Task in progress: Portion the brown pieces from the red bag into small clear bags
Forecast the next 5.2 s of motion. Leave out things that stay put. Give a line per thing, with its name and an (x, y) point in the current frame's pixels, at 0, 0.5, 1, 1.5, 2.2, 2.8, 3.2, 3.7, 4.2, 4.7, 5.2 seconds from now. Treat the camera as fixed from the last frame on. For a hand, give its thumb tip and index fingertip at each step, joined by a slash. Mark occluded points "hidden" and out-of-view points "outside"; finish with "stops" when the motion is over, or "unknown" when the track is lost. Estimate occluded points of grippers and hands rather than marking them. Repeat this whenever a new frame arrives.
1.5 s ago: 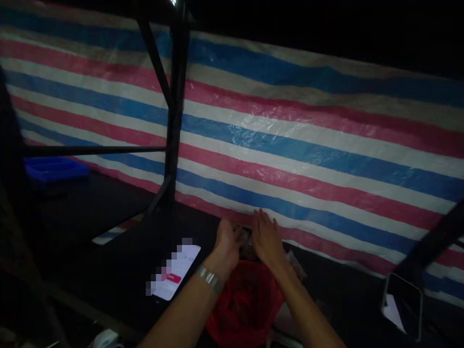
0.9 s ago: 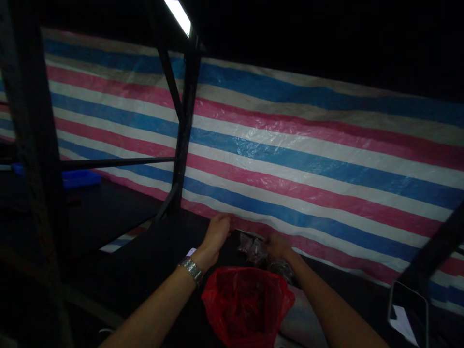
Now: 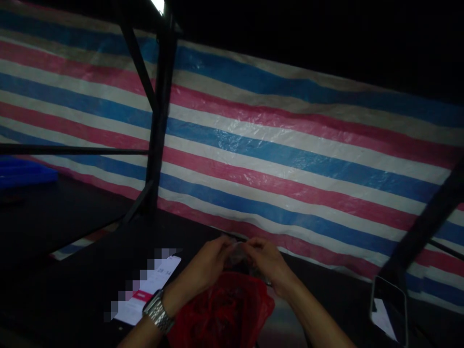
small clear plastic bag: (238, 252) (224, 258) (230, 272) (229, 281) (223, 276) (240, 254) (291, 275) (290, 281) stops
small clear plastic bag: hidden hidden hidden hidden hidden hidden (282, 273) (283, 261) (266, 248) (221, 242) (217, 246)
left hand: (240, 244)/(235, 251) (231, 242)/(235, 255) (240, 286)/(246, 269) (233, 305)/(243, 292) (225, 301)/(239, 289) (235, 276)/(241, 258) (221, 249)/(225, 249) (218, 247)/(226, 250) (237, 254)/(242, 259) (222, 245)/(220, 256) (213, 229)/(227, 258)
right hand: (239, 242)/(242, 250) (232, 279)/(228, 279) (241, 283)/(233, 260) (246, 278)/(233, 272) (240, 271)/(232, 272) (265, 250)/(261, 250) (299, 270)/(300, 264) (279, 254)/(278, 247) (262, 244)/(272, 247) (219, 248)/(224, 255) (228, 253)/(227, 256)

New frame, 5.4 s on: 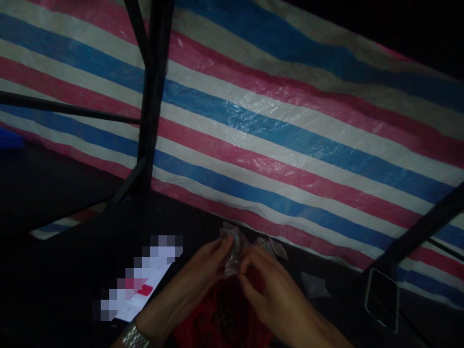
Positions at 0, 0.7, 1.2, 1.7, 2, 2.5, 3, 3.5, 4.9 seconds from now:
small clear plastic bag: (232, 253) (242, 273) (245, 267) (308, 271) (306, 271) (303, 270) hidden hidden hidden
small clear plastic bag: (278, 249) (278, 249) (278, 249) (278, 249) (276, 239) (263, 223) (219, 233) (226, 238) (234, 274)
left hand: (239, 234)/(242, 248) (247, 294)/(256, 270) (244, 288)/(250, 271) (245, 261)/(246, 251) (244, 259)/(244, 250) (248, 248)/(249, 244) (236, 238)/(234, 248) (233, 242)/(223, 252) (231, 301)/(248, 274)
right hand: (245, 278)/(239, 281) (253, 263)/(244, 266) (259, 255)/(249, 260) (302, 250)/(303, 243) (269, 241)/(271, 235) (260, 217)/(261, 226) (223, 232)/(229, 247) (241, 243)/(238, 246) (251, 260)/(238, 263)

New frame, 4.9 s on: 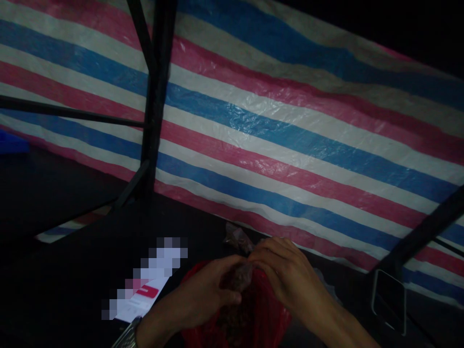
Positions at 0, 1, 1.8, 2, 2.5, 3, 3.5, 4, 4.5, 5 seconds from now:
small clear plastic bag: (241, 276) (263, 261) (314, 285) (314, 285) hidden hidden hidden hidden hidden hidden
small clear plastic bag: hidden hidden (268, 253) (264, 249) (248, 246) (237, 259) (256, 265) (246, 269) (249, 265) (262, 254)
left hand: (237, 303)/(254, 275) (252, 299)/(258, 254) (253, 253)/(253, 254) (255, 247)/(255, 254) (250, 243)/(243, 262) (247, 237)/(246, 249) (261, 271)/(264, 255) (252, 290)/(262, 271) (250, 277)/(255, 252) (225, 268)/(221, 242)
right hand: (257, 261)/(244, 264) (283, 241)/(274, 240) (269, 242)/(270, 236) (265, 241)/(266, 248) (251, 236)/(251, 245) (254, 284)/(247, 287) (261, 266)/(248, 254) (260, 256)/(249, 262) (265, 255)/(256, 258) (280, 246)/(275, 249)

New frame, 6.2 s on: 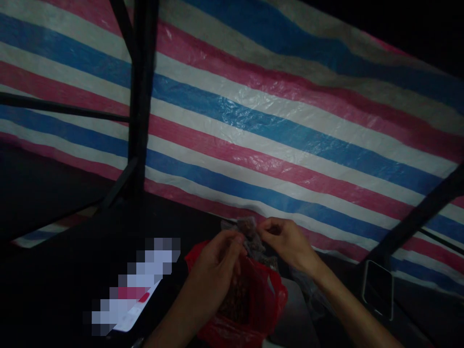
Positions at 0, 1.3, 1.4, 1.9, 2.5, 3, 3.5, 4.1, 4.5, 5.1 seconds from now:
small clear plastic bag: (250, 235) hidden hidden hidden (305, 265) (312, 266) stops
small clear plastic bag: hidden hidden hidden hidden (273, 264) (270, 257) (245, 256) (243, 265) (246, 258) (237, 258)
left hand: (243, 235)/(244, 242) (251, 247)/(249, 247) (252, 253)/(252, 246) (244, 253)/(245, 239) (228, 228)/(222, 221) (241, 244)/(240, 239) (249, 246)/(247, 252) (252, 251)/(237, 264) (253, 250)/(240, 267) (246, 245)/(243, 236)
right hand: (255, 229)/(252, 235) (260, 259)/(250, 242) (258, 253)/(246, 231) (252, 256)/(247, 259) (309, 245)/(312, 245) (265, 252)/(267, 254) (251, 246)/(247, 246) (239, 263)/(236, 268) (255, 250)/(258, 261) (264, 265)/(250, 257)

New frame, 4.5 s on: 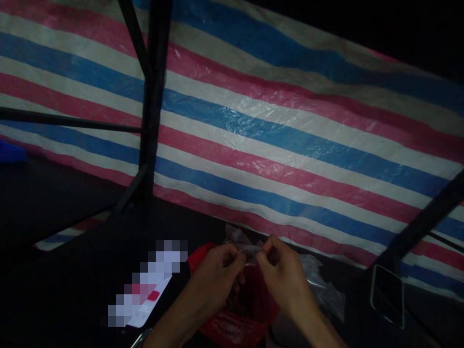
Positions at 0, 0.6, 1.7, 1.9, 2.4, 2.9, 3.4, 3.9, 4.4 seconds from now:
small clear plastic bag: (249, 253) (240, 256) (248, 263) (297, 229) (302, 246) (306, 264) stops
small clear plastic bag: (261, 250) (261, 250) (261, 250) (261, 250) (261, 250) (250, 242) (243, 238) (245, 239) (245, 235)
left hand: (256, 251)/(244, 268) (250, 246)/(246, 239) (247, 274)/(253, 259) (249, 263)/(245, 242) (248, 253)/(249, 247) (240, 250)/(243, 248) (243, 238)/(241, 250) (242, 239)/(240, 257) (241, 236)/(240, 242)
right hand: (259, 252)/(262, 262) (268, 266)/(254, 259) (263, 251)/(257, 248) (306, 229)/(303, 225) (272, 248)/(272, 240) (252, 238)/(255, 234) (239, 249)/(235, 258) (240, 250)/(242, 262) (240, 248)/(234, 248)

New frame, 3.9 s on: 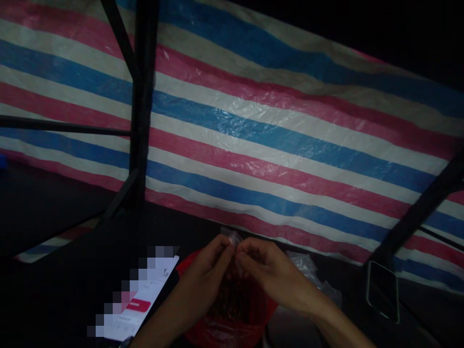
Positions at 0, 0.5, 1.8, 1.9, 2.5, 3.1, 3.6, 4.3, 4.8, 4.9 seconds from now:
small clear plastic bag: (234, 244) (235, 240) (238, 237) (238, 236) (241, 243) (264, 250) (252, 255) (258, 273) stops
left hand: (235, 243)/(234, 261) (235, 240)/(234, 245) (239, 239)/(235, 245) (238, 238)/(234, 244) (233, 247)/(231, 244) (250, 249)/(241, 258) (241, 242)/(238, 237) (248, 288)/(251, 251) (250, 287)/(254, 256) (251, 284)/(254, 256)
right hand: (233, 254)/(235, 266) (234, 252)/(228, 252) (235, 251)/(231, 249) (235, 249)/(230, 250) (231, 252)/(223, 254) (253, 247)/(246, 248) (252, 262)/(240, 257) (251, 259)/(240, 260) (252, 258)/(238, 255) (252, 257)/(238, 255)

